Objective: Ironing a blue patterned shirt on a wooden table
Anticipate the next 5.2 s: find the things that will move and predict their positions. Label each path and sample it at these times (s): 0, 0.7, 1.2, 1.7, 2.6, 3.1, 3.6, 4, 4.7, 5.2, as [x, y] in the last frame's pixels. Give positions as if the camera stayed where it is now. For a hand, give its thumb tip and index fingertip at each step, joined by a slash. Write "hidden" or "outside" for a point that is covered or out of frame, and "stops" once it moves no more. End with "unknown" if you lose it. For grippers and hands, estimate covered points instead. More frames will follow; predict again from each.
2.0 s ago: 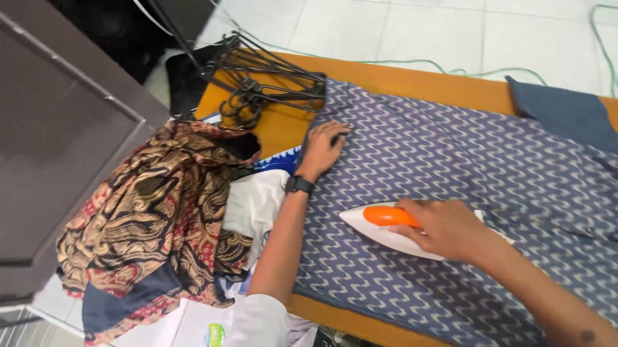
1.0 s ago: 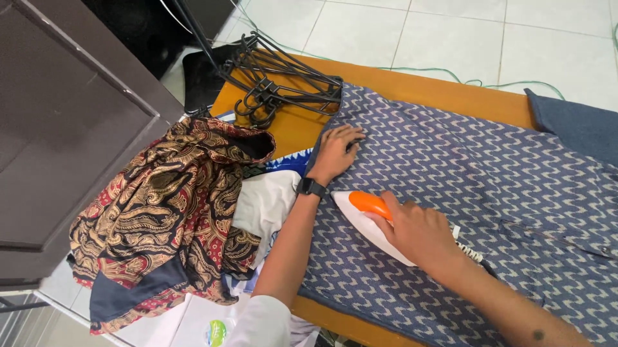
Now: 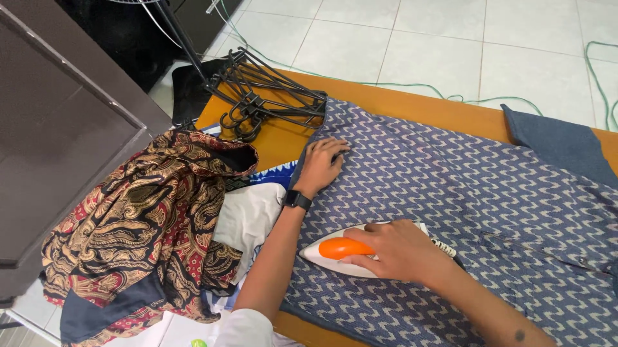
white iron with orange handle: [360, 251] [359, 252] [366, 241] [365, 245] [367, 251] [476, 306] [541, 333] [392, 294] [433, 285] outside
right hand: [346, 257]/[347, 237] [346, 262]/[345, 238] [349, 241]/[357, 217] [348, 242]/[359, 219] [347, 252]/[355, 234] [461, 315]/[461, 292] outside/[528, 320] [380, 309]/[375, 279] [419, 285]/[431, 266] [610, 324]/outside

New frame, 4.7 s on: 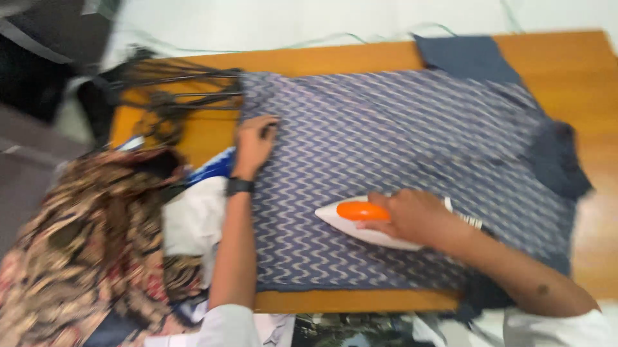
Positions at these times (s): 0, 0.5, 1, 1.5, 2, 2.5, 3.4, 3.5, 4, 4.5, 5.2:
white iron with orange handle: [379, 221] [534, 200] [405, 205] [323, 206] [434, 212] [514, 214] [321, 208] [327, 210] [495, 214] [468, 218] [306, 206]
left hand: [273, 128]/[279, 122] [275, 124]/[280, 118] [274, 130]/[280, 123] [270, 129]/[277, 123] [276, 128]/[282, 122] [277, 129]/[282, 124] [267, 130]/[273, 123] [268, 130]/[274, 124] [272, 125]/[278, 120] [273, 126]/[278, 122] [263, 128]/[266, 120]
right hand: [365, 226]/[374, 204] [524, 199]/[540, 194] [400, 212]/[391, 187] [311, 209]/[307, 188] [424, 194]/[421, 193] [515, 202]/[507, 192] [308, 217]/[302, 194] [314, 220]/[310, 196] [485, 224]/[481, 203] [465, 229]/[456, 211] [291, 207]/[284, 186]

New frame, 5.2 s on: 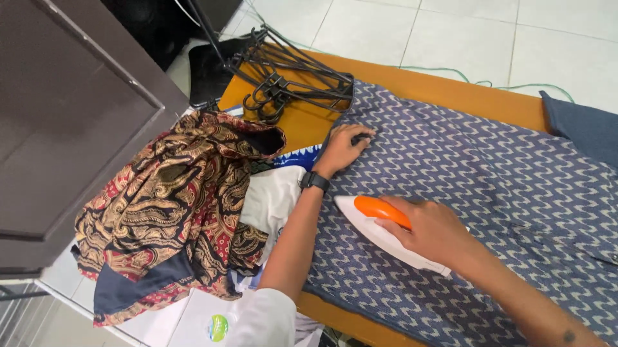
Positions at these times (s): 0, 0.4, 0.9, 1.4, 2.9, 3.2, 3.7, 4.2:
white iron with orange handle: [394, 229] [387, 239] [382, 249] [381, 250] [384, 251] [399, 227] [383, 248] [396, 229]
right hand: [380, 224]/[377, 201] [372, 233]/[371, 211] [367, 252]/[361, 229] [367, 260]/[359, 232] [368, 252]/[368, 236] [378, 218]/[400, 210] [369, 246]/[367, 232] [383, 224]/[388, 210]

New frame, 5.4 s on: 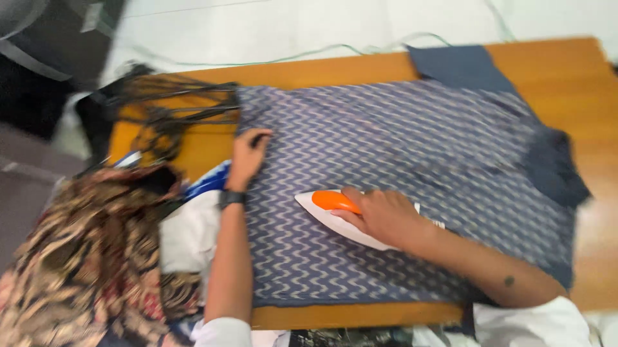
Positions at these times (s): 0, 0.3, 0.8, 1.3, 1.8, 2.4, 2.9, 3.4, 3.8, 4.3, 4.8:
white iron with orange handle: [352, 217] [472, 223] [487, 217] [319, 211] [348, 212] [524, 208] [388, 212] [314, 210] [434, 210] [533, 213] [401, 217]
right hand: [340, 214]/[347, 198] [461, 220]/[458, 208] [488, 224]/[484, 205] [308, 214]/[307, 191] [336, 205]/[355, 198] [525, 199]/[550, 201] [383, 217]/[382, 189] [304, 211]/[311, 192] [430, 207]/[447, 197] [534, 201]/[562, 202] [399, 222]/[398, 195]

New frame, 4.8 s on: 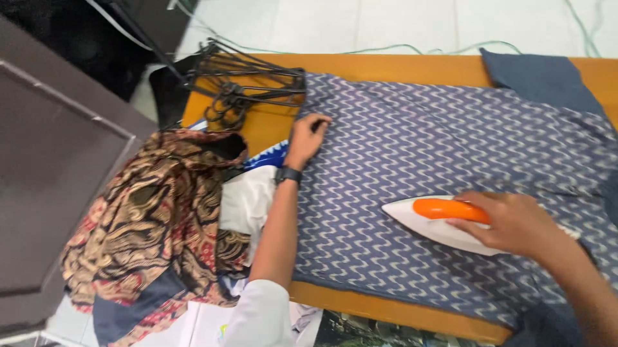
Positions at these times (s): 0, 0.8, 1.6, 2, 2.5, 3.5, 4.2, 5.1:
white iron with orange handle: [457, 222] [452, 232] [460, 242] [357, 213] [440, 224] [451, 216] [360, 216] [368, 211]
right hand: [454, 225]/[457, 199] [440, 235]/[446, 218] [452, 257]/[444, 227] [349, 219]/[343, 199] [440, 215]/[441, 204] [447, 220]/[447, 193] [353, 223]/[345, 204] [361, 210]/[360, 189]

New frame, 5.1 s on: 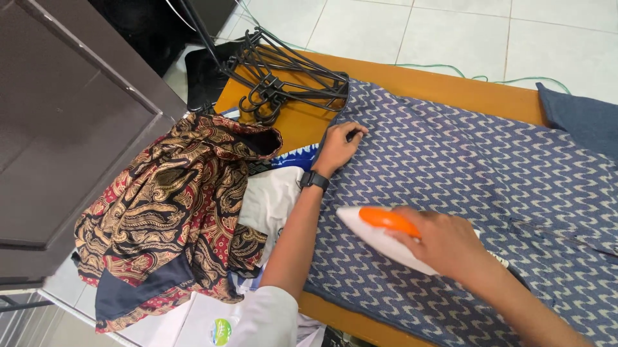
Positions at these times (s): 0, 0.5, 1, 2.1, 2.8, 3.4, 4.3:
white iron with orange handle: [400, 237] [388, 263] [398, 223] [388, 233] [387, 229] [387, 231] [564, 308]
right hand: [394, 235]/[394, 212] [381, 274]/[372, 249] [388, 218]/[399, 200] [377, 229]/[382, 211] [374, 223]/[383, 206] [376, 226]/[382, 208] [552, 316]/[580, 304]

